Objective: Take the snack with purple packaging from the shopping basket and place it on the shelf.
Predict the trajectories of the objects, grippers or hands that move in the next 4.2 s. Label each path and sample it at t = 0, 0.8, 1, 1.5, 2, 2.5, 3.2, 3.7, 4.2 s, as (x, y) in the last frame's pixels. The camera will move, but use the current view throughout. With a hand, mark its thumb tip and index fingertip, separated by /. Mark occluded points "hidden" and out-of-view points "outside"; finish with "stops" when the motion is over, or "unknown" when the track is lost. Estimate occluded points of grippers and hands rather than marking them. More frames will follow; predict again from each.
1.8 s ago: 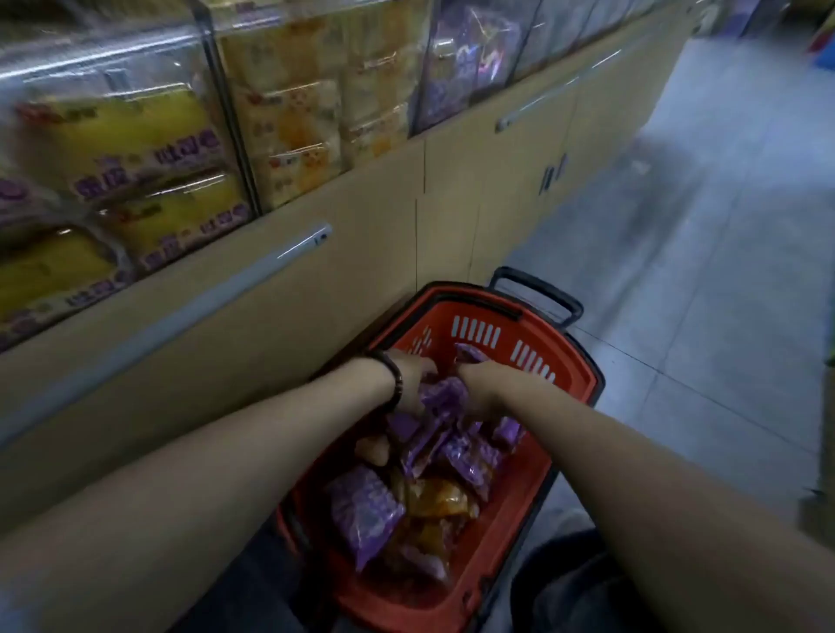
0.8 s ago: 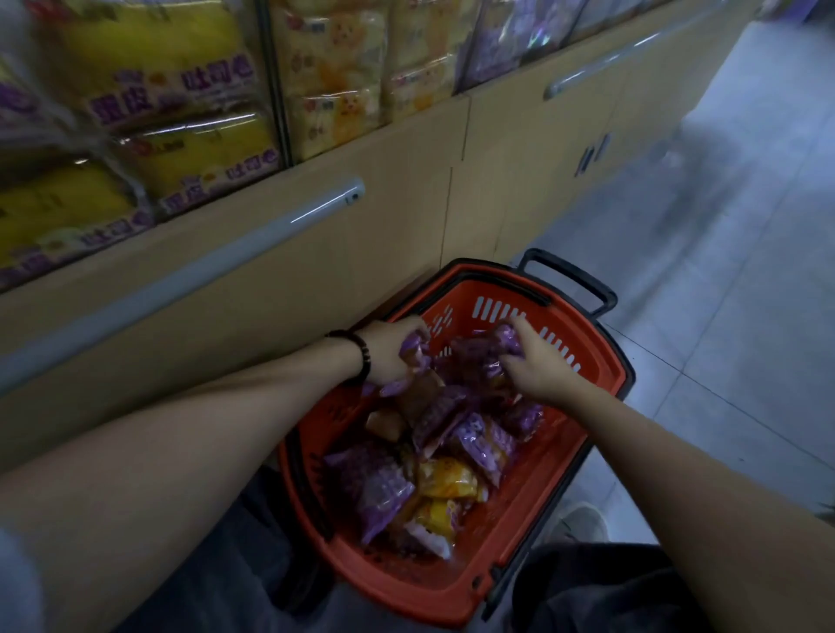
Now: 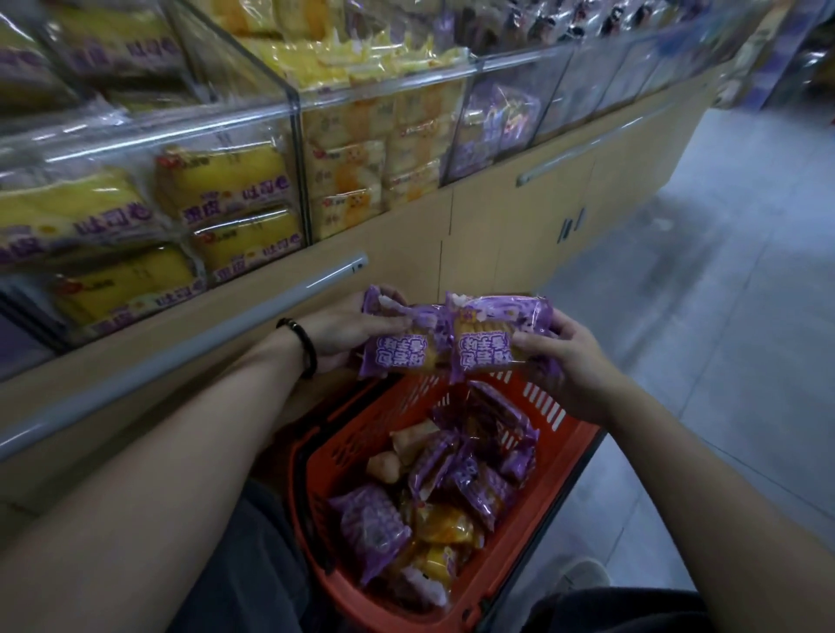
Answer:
purple snack packet: (404, 339) (420, 314) (426, 302) (450, 178) outside outside outside outside (415, 9)
purple snack packet: (496, 334) (468, 316) (478, 292) (503, 220) outside outside (444, 54) (450, 24) (450, 24)
left hand: (415, 326)/(408, 308) (449, 321)/(456, 316) (453, 312)/(461, 307) (467, 254)/(478, 136) outside outside outside outside outside
right hand: (513, 342)/(506, 316) (468, 284)/(503, 304) (448, 276)/(454, 289) (486, 196)/(498, 195) outside outside (463, 20)/(451, 1) outside (430, 26)/outside

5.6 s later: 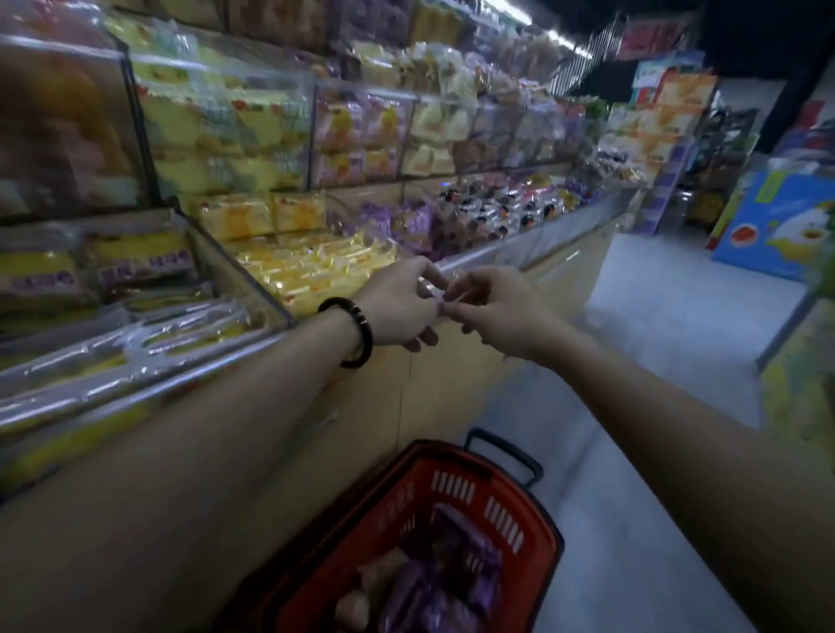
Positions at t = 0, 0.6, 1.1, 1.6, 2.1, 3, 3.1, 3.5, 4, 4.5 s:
purple snack packet: (411, 596) (411, 596) (415, 601) (414, 589) (416, 525) (389, 462) (392, 463) (397, 461) (407, 437) (432, 359)
purple snack packet: (466, 535) (466, 535) (454, 525) (465, 508) (474, 494) (461, 487) (454, 489) (438, 468) (458, 452) (512, 374)
left hand: (441, 298)/(445, 286) (414, 565)/(417, 557) (405, 625)/(429, 596) (408, 628)/(408, 605) (433, 540)/(409, 528) (403, 477)/(405, 478) (413, 463)/(417, 467) (440, 486)/(434, 492) (402, 438)/(413, 425) (456, 366)/(476, 318)
right hand: (443, 305)/(448, 304) (467, 548)/(478, 540) (465, 557)/(480, 522) (477, 508)/(476, 513) (497, 464)/(484, 479) (473, 499)/(468, 464) (470, 506)/(468, 468) (440, 446)/(449, 429) (453, 468)/(452, 444) (522, 378)/(502, 348)

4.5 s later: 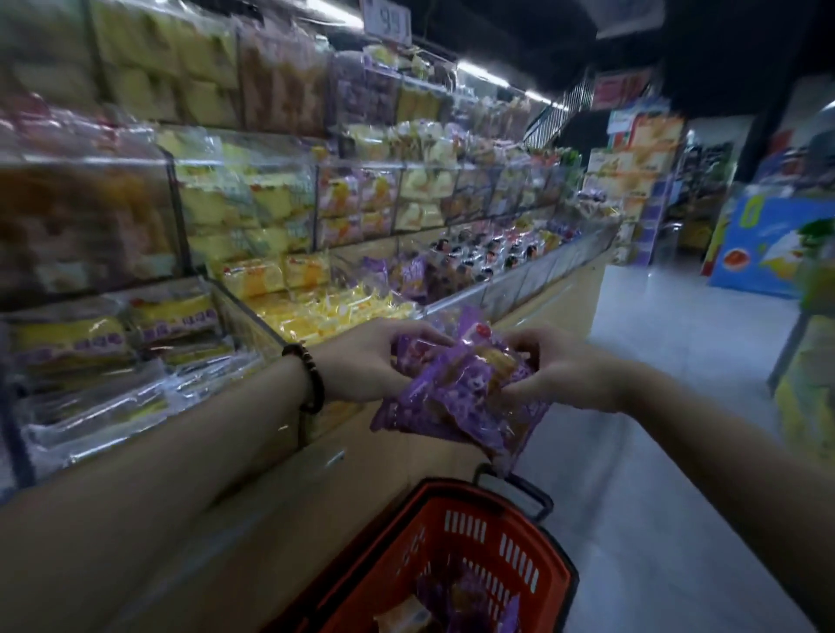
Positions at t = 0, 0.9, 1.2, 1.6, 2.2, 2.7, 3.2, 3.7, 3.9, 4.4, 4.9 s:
purple snack packet: (420, 385) (363, 230) (370, 245) (371, 246) (391, 264) (385, 273) (388, 269) (379, 276) (379, 276) hidden hidden
purple snack packet: (485, 392) (415, 258) (413, 280) (418, 280) (418, 280) (418, 280) (418, 280) (418, 280) (418, 280) (418, 280) hidden
left hand: (442, 390)/(456, 349) (360, 238)/(343, 220) (369, 249)/(353, 228) (370, 250)/(354, 229) (355, 234)/(344, 226) (360, 238)/(350, 234) (367, 251)/(361, 245) (435, 298)/(432, 292) (434, 396)/(429, 391) (423, 571)/(420, 570) outside
right hand: (499, 397)/(480, 373) (430, 257)/(416, 235) (413, 275)/(405, 270) (410, 228)/(400, 199) (416, 263)/(392, 247) (401, 274)/(384, 272) (399, 272)/(377, 247) (437, 281)/(435, 279) (451, 356)/(452, 354) (471, 568)/(474, 568) outside/(455, 628)

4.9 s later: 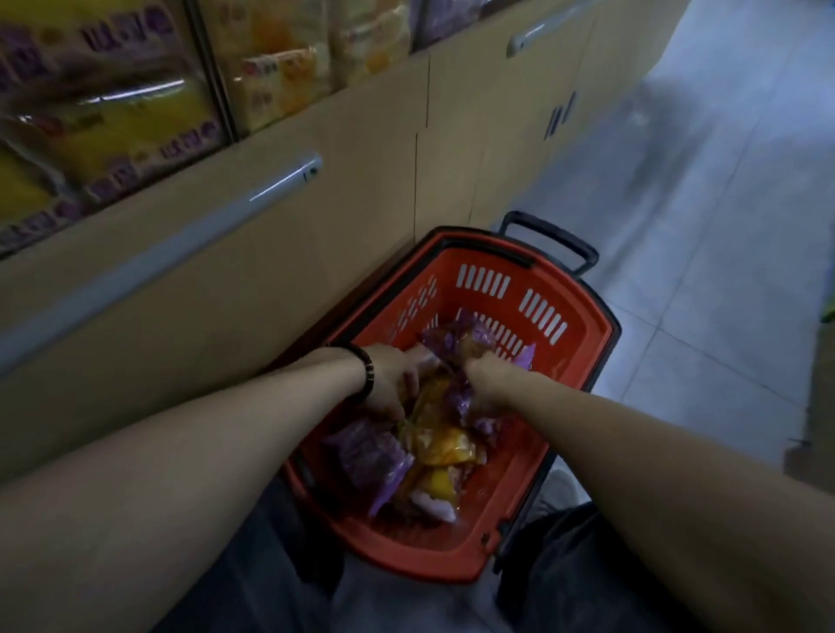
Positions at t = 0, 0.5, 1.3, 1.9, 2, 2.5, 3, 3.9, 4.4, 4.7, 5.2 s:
purple snack packet: (373, 461) (387, 477) (409, 385) (418, 283) (421, 276) (416, 290) (423, 309) outside outside outside outside
purple snack packet: (470, 407) (479, 399) (496, 328) (487, 291) (488, 290) (484, 285) (486, 296) hidden outside outside outside
left hand: (403, 416)/(414, 394) (373, 494)/(395, 452) (413, 382)/(425, 348) (427, 304)/(433, 278) (429, 302)/(429, 262) (424, 261)/(431, 271) (455, 299)/(433, 272) outside outside outside outside
right hand: (468, 425)/(467, 373) (483, 399)/(472, 366) (500, 303)/(512, 310) (503, 275)/(508, 257) (495, 276)/(501, 248) (493, 229)/(486, 222) (484, 250)/(465, 254) outside outside outside outside

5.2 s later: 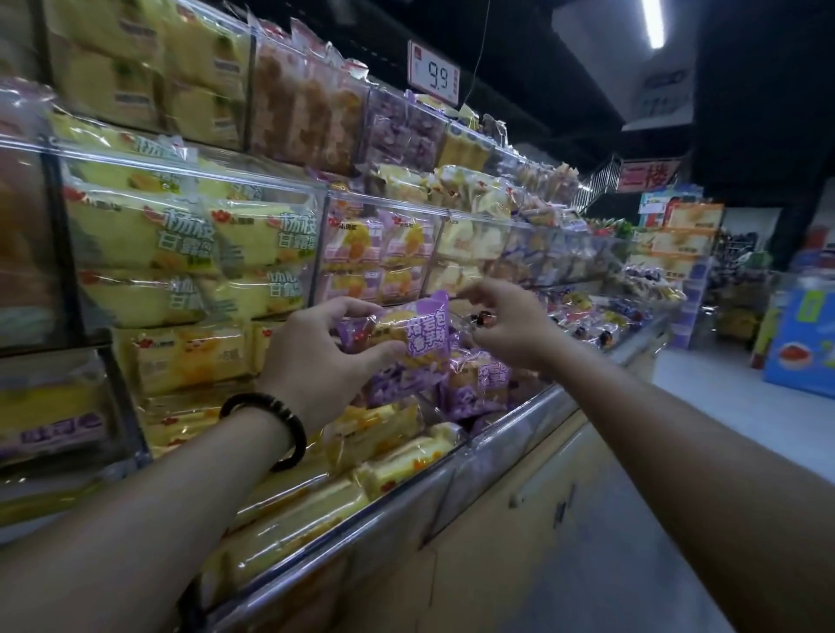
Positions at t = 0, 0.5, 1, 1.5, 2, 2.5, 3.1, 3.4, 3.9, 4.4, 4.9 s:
purple snack packet: (402, 345) (451, 323) (423, 374) (416, 396) stops
left hand: (406, 345)/(381, 313) (393, 314)/(384, 312) (400, 374)/(411, 354) (424, 379)/(424, 363) outside/(584, 587) outside outside outside outside outside outside
right hand: (463, 336)/(457, 296) (470, 322)/(450, 299) (426, 386)/(407, 369) (476, 368)/(442, 330) outside/(587, 625) outside outside outside outside outside outside

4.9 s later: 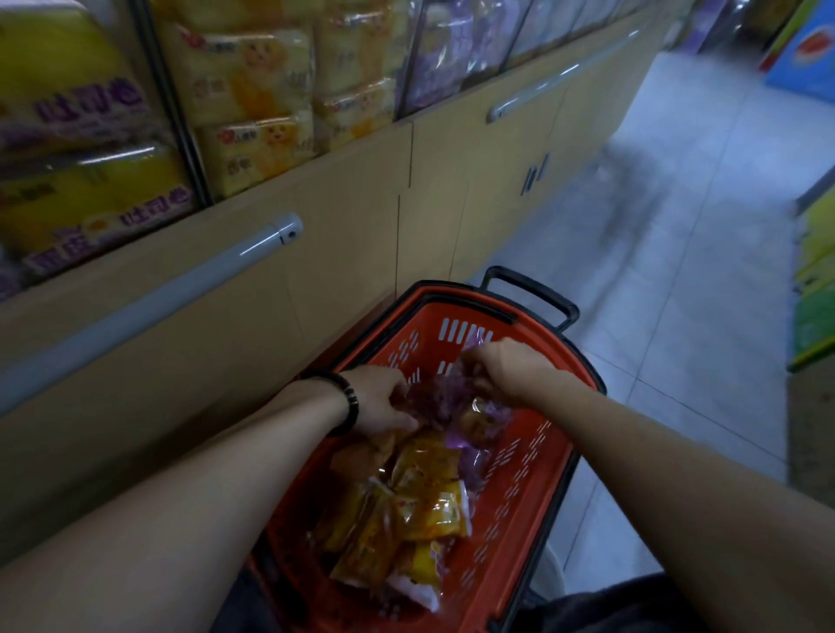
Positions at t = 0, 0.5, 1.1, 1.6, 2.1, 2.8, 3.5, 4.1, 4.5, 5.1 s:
purple snack packet: (424, 399) (408, 432) (386, 324) (383, 257) outside outside outside outside outside outside
purple snack packet: (472, 405) (455, 403) (438, 347) (466, 312) outside outside outside outside hidden hidden
left hand: (419, 423)/(406, 389) (461, 413)/(472, 375) (427, 292)/(432, 281) (435, 297)/(434, 214) unknown
right hand: (474, 380)/(469, 372) (425, 376)/(430, 360) (463, 335)/(467, 329) (493, 319)/(498, 235) outside outside outside outside outside outside

